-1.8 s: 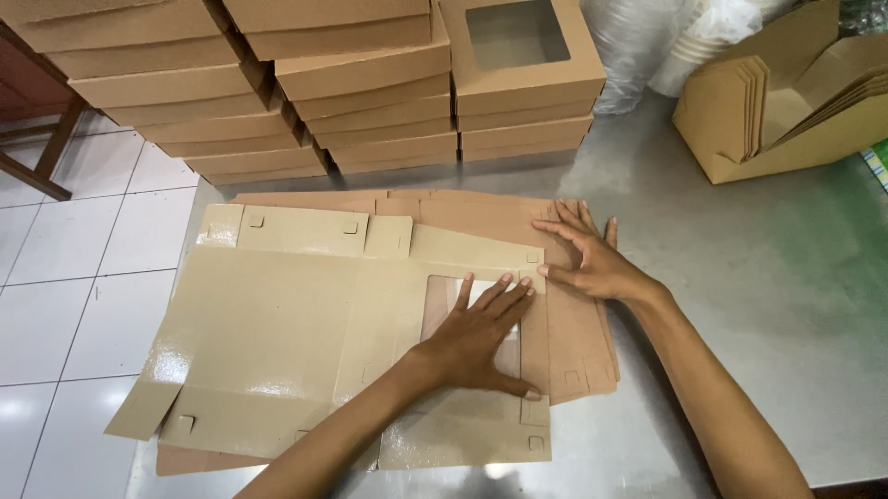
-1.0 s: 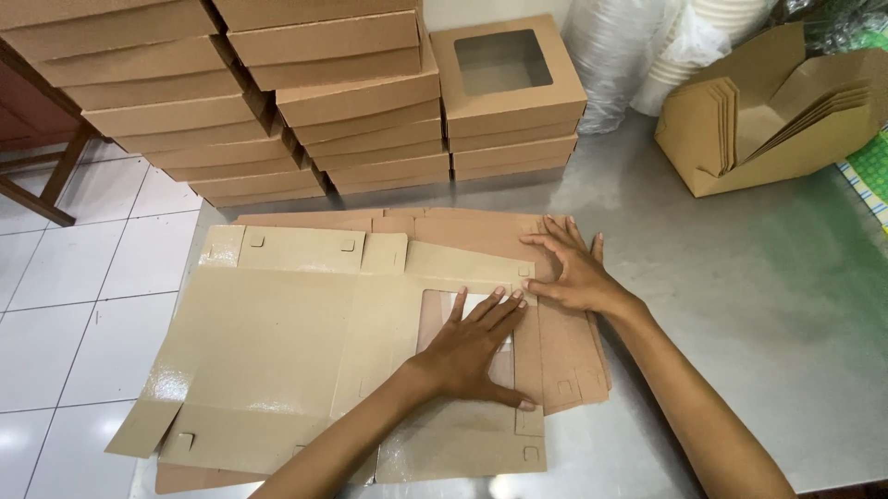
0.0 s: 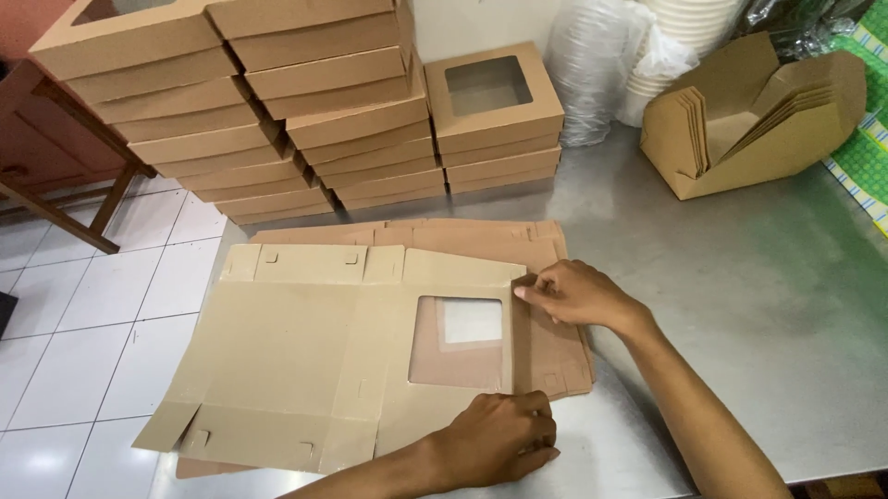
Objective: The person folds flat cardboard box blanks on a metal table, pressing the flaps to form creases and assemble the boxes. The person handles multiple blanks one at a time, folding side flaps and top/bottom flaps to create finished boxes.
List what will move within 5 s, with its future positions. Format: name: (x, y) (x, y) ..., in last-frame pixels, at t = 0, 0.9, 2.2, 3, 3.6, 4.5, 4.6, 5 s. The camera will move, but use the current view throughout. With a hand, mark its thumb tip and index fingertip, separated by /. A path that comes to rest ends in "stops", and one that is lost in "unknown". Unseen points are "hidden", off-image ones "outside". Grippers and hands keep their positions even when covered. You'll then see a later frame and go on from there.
flat cardboard box blank with window: (355, 352) (366, 343) (370, 342) (387, 327) (380, 313) (373, 309) stops
left hand: (551, 450)/(542, 445) (544, 459)/(539, 428) (543, 386)/(540, 381) (499, 392)/(513, 341) (468, 317)/(478, 312) (467, 308)/(465, 260) (468, 314)/(465, 261) (457, 328)/(445, 252)
right hand: (517, 291)/(548, 314) (527, 267)/(542, 283) (538, 252)/(538, 249) (554, 263)/(546, 226) (542, 256)/(536, 237) (541, 306)/(546, 231) (539, 315)/(546, 231) (542, 338)/(544, 240)

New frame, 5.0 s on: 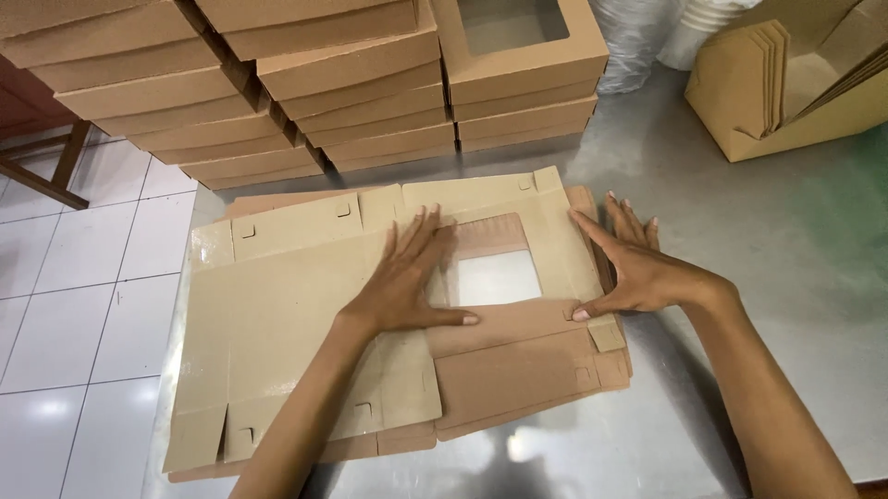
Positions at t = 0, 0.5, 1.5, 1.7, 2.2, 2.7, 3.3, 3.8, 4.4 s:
left hand: (478, 321)/(461, 229) (475, 320)/(435, 222) (468, 313)/(434, 223) (456, 300)/(434, 219) (470, 317)/(431, 218) (501, 342)/(510, 298) (529, 425)/(498, 349) (520, 425)/(487, 345) (529, 432)/(494, 346)
right hand: (572, 327)/(574, 213) (551, 333)/(552, 222) (434, 347)/(453, 259) (417, 378)/(431, 294) (505, 388)/(519, 322) (531, 378)/(556, 317) (525, 371)/(554, 313) (500, 388)/(486, 341) (547, 366)/(556, 328)

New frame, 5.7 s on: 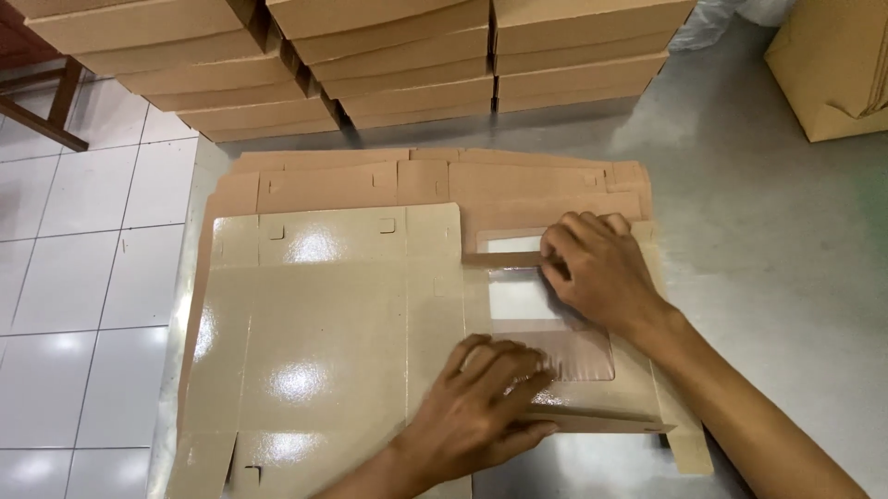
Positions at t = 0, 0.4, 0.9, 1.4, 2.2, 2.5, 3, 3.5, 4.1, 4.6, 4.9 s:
left hand: (559, 425)/(551, 377) (567, 407)/(552, 303) (545, 349)/(517, 274) (546, 354)/(518, 275) (548, 347)/(512, 277) (546, 341)/(513, 278) (539, 342)/(527, 278) (541, 339)/(523, 280) (547, 345)/(526, 281) (547, 355)/(525, 283) (535, 361)/(517, 286)
right hand: (547, 260)/(552, 256) (536, 327)/(543, 271) (591, 281)/(583, 270) (594, 256)/(653, 171) (477, 252)/(512, 171) (563, 244)/(585, 150) (613, 247)/(661, 131) (611, 259)/(648, 136) (538, 257)/(595, 150) (481, 257)/(515, 167) (561, 267)/(581, 149)

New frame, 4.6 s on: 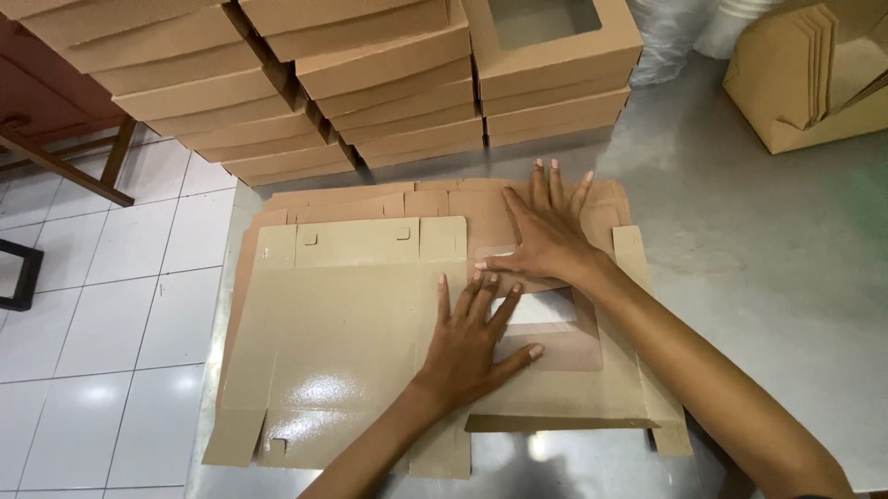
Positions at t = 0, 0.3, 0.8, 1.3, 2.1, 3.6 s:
left hand: (541, 349)/(520, 289) (532, 357)/(512, 290) (526, 353)/(511, 291) (540, 368)/(511, 290) (547, 376)/(506, 291) (533, 360)/(510, 298)
right hand: (480, 270)/(507, 190) (551, 273)/(562, 171) (586, 265)/(603, 172) (547, 269)/(587, 168) (475, 275)/(510, 196) (584, 267)/(599, 173)

